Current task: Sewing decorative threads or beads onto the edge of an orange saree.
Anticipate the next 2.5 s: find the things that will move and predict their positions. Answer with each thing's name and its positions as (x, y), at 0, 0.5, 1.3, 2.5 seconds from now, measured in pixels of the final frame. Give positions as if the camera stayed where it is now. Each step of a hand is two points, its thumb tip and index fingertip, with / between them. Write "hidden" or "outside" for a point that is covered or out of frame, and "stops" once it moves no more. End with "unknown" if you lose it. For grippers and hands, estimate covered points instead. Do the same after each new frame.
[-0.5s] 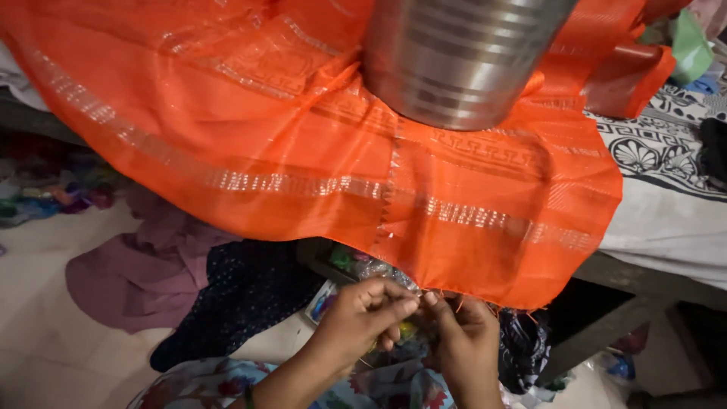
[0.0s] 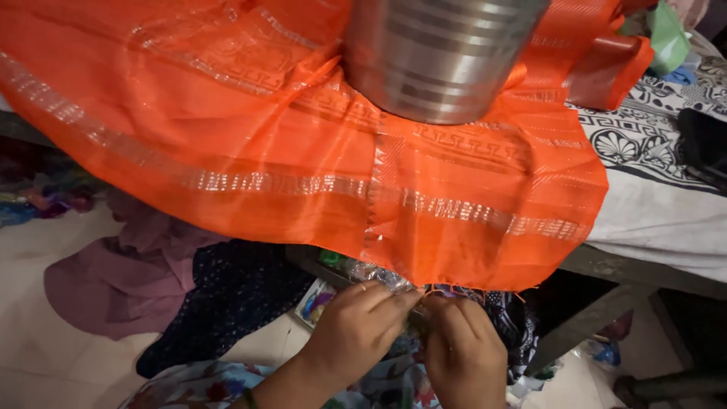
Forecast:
thin orange thread: (425, 294) (403, 290) (418, 304) (421, 303)
left hand: (409, 313)/(418, 292) (400, 299)/(393, 290) (414, 319)/(410, 313) (412, 322)/(418, 309)
right hand: (435, 318)/(431, 298) (419, 303)/(413, 274) (429, 315)/(425, 310) (445, 318)/(443, 305)

